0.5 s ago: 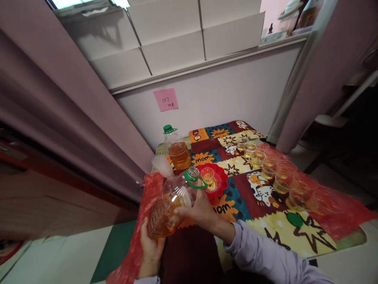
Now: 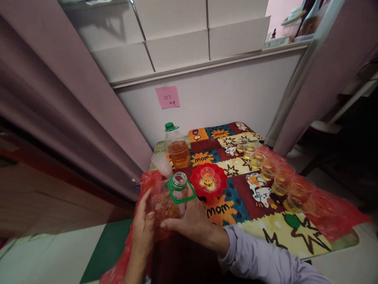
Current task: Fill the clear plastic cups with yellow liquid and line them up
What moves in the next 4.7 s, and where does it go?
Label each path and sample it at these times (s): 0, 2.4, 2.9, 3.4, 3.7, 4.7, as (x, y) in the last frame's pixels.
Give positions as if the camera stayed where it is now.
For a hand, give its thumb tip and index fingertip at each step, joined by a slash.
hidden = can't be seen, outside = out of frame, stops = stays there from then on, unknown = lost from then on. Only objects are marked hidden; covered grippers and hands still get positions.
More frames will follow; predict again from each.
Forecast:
clear plastic cup: (207, 177) (232, 145) (232, 147) stops
clear plastic cup: hidden hidden hidden (159, 164) (159, 163) (198, 164)

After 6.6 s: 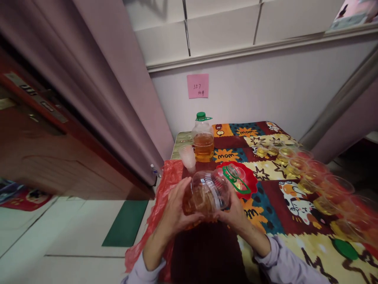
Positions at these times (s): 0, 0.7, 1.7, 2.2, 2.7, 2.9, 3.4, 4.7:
open clear oil bottle with green handle: (210, 193) (206, 195) (212, 196) (201, 203) (199, 197) (202, 199) (196, 203) (199, 202)
left hand: (201, 215)/(190, 180) (198, 210)/(187, 185) (205, 214)/(194, 185) (160, 202)/(163, 198) (170, 207)/(177, 201) (171, 208)/(176, 201) (164, 208)/(168, 203) (168, 201)/(173, 197)
right hand: (208, 217)/(216, 180) (222, 224)/(216, 186) (227, 228)/(220, 181) (219, 217)/(218, 175) (217, 207)/(217, 178) (223, 205)/(220, 173) (229, 193)/(219, 172) (229, 188)/(219, 176)

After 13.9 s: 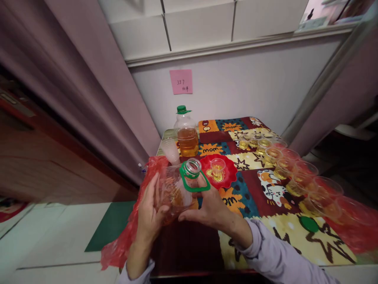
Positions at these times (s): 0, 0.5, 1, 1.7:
open clear oil bottle with green handle: (177, 189) (173, 192) (169, 195) (167, 194)
clear plastic cup: (218, 169) (215, 168) (216, 166) (251, 145)
right hand: (174, 220)/(180, 180) (212, 171)/(213, 157) (213, 171)/(215, 157) (248, 147)/(251, 141)

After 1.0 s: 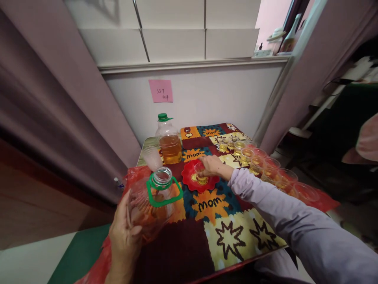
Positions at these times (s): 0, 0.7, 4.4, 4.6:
open clear oil bottle with green handle: (154, 205) (152, 204) (164, 199) (168, 200)
clear plastic cup: (201, 170) (230, 148) (231, 151) (231, 151)
left hand: (136, 226)/(129, 190) (134, 227)/(128, 191) (150, 228)/(137, 190) (162, 222)/(145, 187)
right hand: (198, 175)/(198, 162) (227, 150)/(230, 144) (181, 230)/(178, 184) (169, 228)/(170, 183)

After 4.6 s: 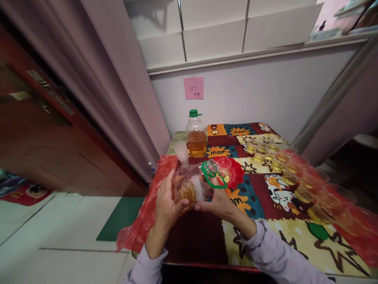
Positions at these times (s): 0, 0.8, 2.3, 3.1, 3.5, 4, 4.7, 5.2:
left hand: (187, 201)/(174, 171) (155, 195)/(166, 190) (156, 184)/(162, 180) (158, 180)/(165, 178) (157, 181)/(164, 179) (157, 179)/(164, 178) stops
right hand: (192, 207)/(195, 171) (200, 197)/(202, 170) (209, 178)/(208, 164) (211, 174)/(207, 165) stops

